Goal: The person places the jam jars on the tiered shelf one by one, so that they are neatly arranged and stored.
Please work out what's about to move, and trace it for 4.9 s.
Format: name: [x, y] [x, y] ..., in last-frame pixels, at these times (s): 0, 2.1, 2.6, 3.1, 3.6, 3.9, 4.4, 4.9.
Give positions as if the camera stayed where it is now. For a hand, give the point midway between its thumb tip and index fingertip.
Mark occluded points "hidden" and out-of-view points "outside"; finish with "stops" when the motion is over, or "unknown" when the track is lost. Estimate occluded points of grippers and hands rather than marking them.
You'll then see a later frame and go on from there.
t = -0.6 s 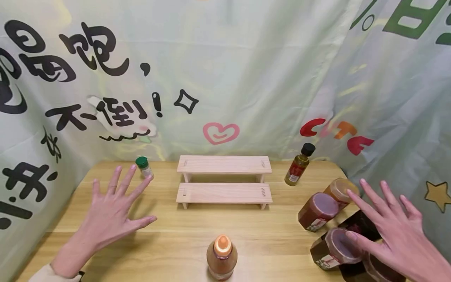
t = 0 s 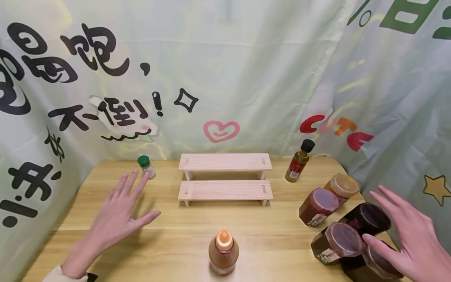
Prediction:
dark red jam jar: [371, 265] hidden hidden [375, 203] [329, 179] [307, 171] [272, 157] [238, 156]
left hand: [157, 193] [190, 180] [191, 177] stops

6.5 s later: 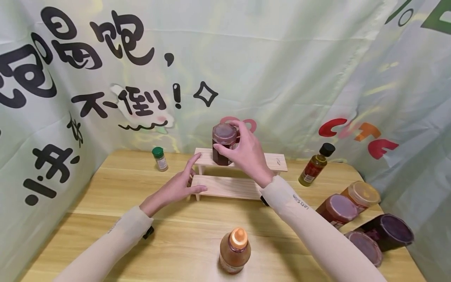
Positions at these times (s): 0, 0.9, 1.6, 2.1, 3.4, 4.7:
dark brown jam jar: [362, 250] [362, 250] [362, 250] [362, 250] [353, 254] [344, 254]
right hand: [225, 134] [234, 136] [271, 150] [304, 172] [363, 245] [353, 248]

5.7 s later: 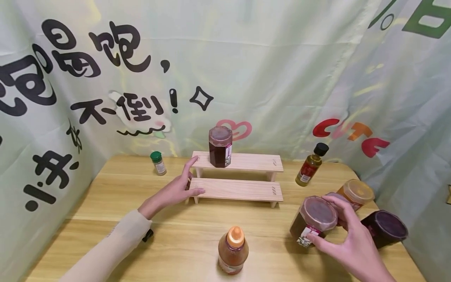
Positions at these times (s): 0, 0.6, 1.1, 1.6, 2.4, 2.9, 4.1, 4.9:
dark brown jam jar: [312, 221] [299, 192] [290, 176] [275, 161] [260, 151] stops
right hand: [319, 216] [307, 186] [299, 169] [283, 154] [268, 144] [265, 143] [295, 151] [337, 178]

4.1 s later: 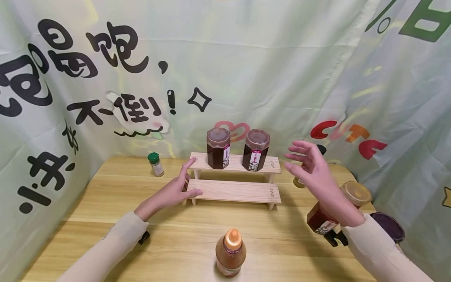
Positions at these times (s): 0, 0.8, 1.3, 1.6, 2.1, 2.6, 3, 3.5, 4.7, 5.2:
light red jam jar: [324, 217] [324, 217] [324, 217] [331, 214] [330, 213] [329, 214] [325, 214] [318, 215] [272, 194] [249, 187]
right hand: [292, 152] [334, 179] [343, 201] [342, 206] [339, 210] [335, 209] [330, 209] [324, 209] [276, 190] [253, 184]

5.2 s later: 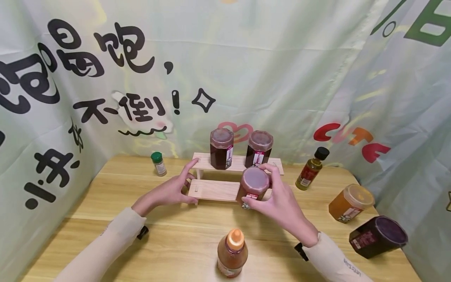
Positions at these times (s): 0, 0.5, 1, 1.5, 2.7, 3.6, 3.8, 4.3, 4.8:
light red jam jar: [252, 187] [234, 186] [221, 183] [215, 180] [207, 178] stops
right hand: [255, 185] [236, 182] [222, 179] [217, 176] [217, 180] [243, 190] [256, 190] [300, 192] [353, 201]

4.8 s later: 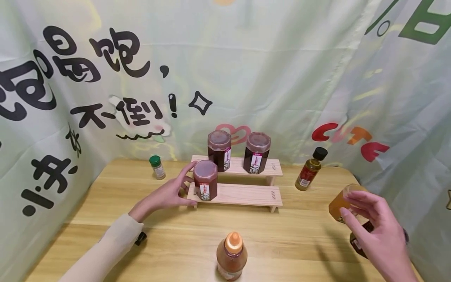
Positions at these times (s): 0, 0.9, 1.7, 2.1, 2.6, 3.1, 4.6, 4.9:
dark purple jam jar: [366, 239] [366, 239] [379, 238] [373, 239] [359, 234] [328, 220] [251, 192] [245, 190]
right hand: [352, 201] [400, 224] [387, 232] [388, 232] [374, 228] [340, 215] [258, 190] [251, 186]

